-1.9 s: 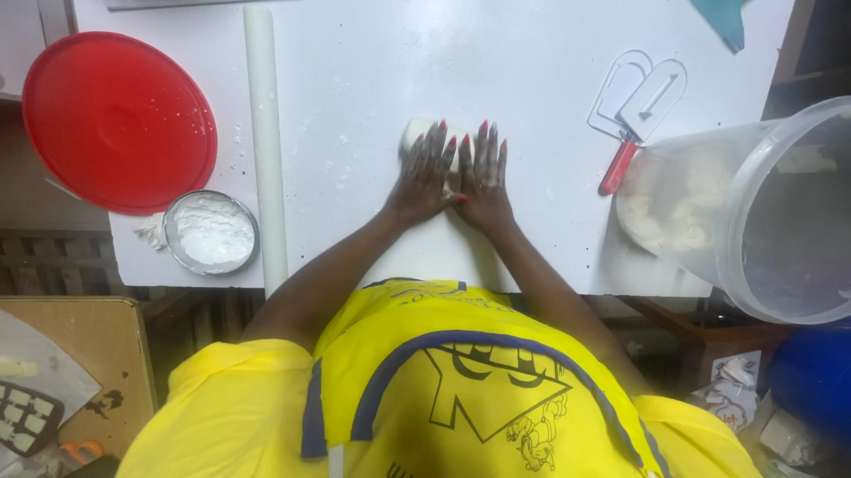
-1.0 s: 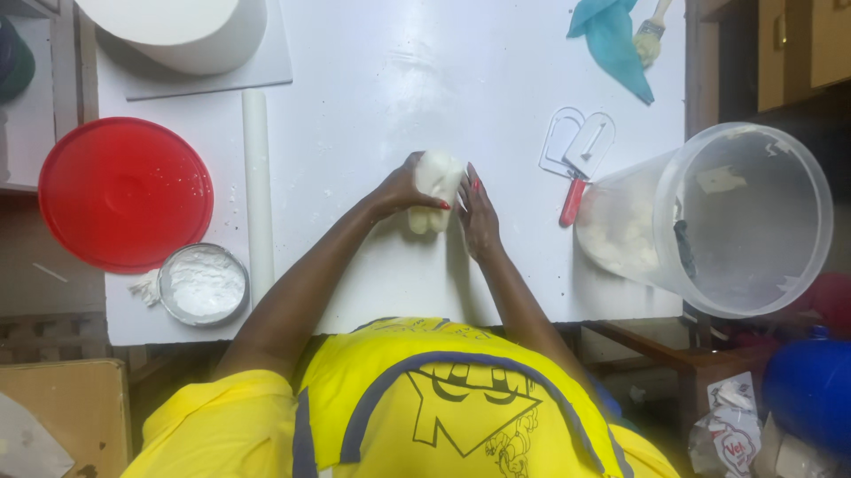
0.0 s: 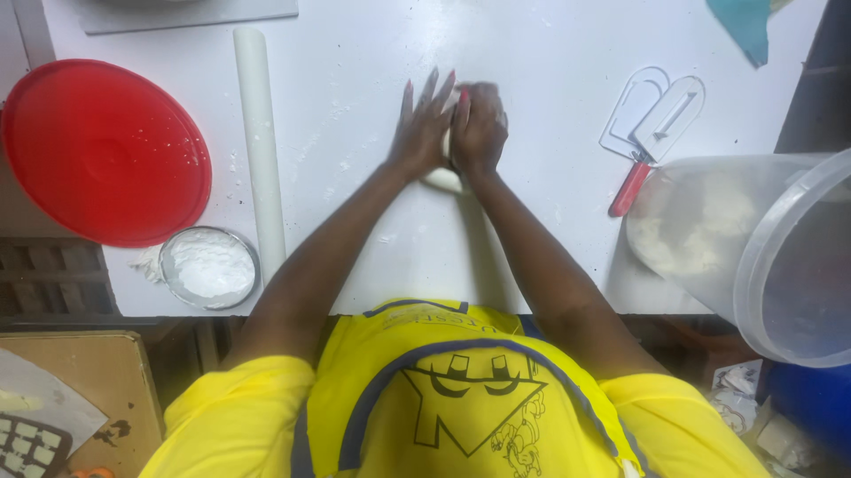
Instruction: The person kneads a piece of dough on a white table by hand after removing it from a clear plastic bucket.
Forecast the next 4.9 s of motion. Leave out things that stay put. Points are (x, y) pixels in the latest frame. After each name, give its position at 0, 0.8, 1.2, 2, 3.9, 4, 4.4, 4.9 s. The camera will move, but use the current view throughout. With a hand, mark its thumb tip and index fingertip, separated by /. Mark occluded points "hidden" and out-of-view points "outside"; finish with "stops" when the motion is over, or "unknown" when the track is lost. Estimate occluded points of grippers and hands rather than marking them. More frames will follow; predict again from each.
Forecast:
white dough lump: (447, 162) (450, 209) (454, 137) (453, 208) (436, 205) (445, 208) (440, 158) (425, 208)
left hand: (466, 172)/(468, 91) (473, 210)/(465, 184) (490, 62)/(468, 13) (441, 244)/(456, 197) (436, 207)/(433, 178) (456, 197)/(447, 171) (494, 121)/(489, 95) (474, 252)/(460, 201)
right hand: (468, 94)/(458, 93) (454, 207)/(457, 188) (453, 137)/(481, 55) (457, 239)/(479, 177) (470, 192)/(445, 159) (480, 215)/(468, 162) (561, 223)/(529, 193) (501, 236)/(495, 201)

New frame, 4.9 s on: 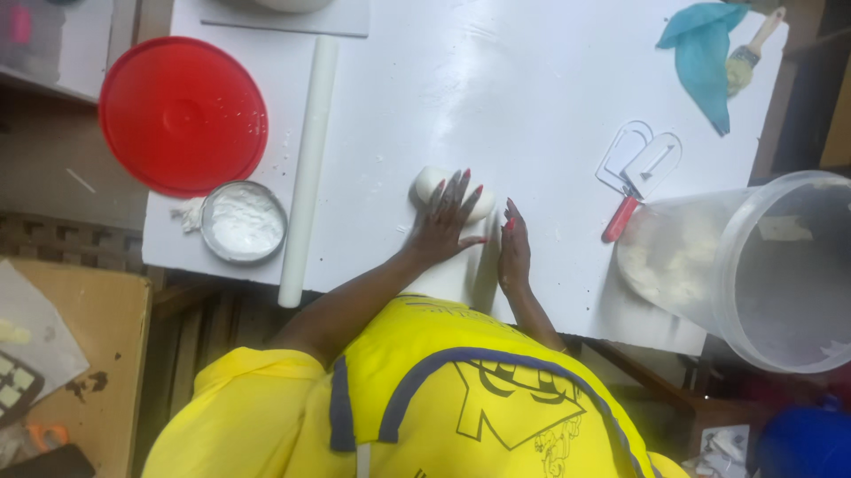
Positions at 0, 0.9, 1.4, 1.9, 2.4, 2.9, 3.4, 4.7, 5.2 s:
white dough lump: (452, 194) (389, 279) (568, 274) (600, 245) (620, 234) (602, 225) (555, 178) (485, 206) (491, 205)
left hand: (488, 241)/(484, 187) (283, 215)/(277, 199) (384, 176)/(368, 148) (532, 254)/(550, 218) (539, 165)/(544, 124) (465, 218)/(473, 181) (575, 184)/(571, 157) (286, 219)/(280, 208) (417, 182)/(413, 164)
right hand: (516, 220)/(511, 200) (418, 259)/(442, 209) (570, 242)/(577, 254) (574, 239)/(580, 253) (576, 242)/(583, 250) (541, 224)/(555, 222) (540, 235)/(558, 218) (497, 211)/(536, 181) (524, 237)/(546, 220)

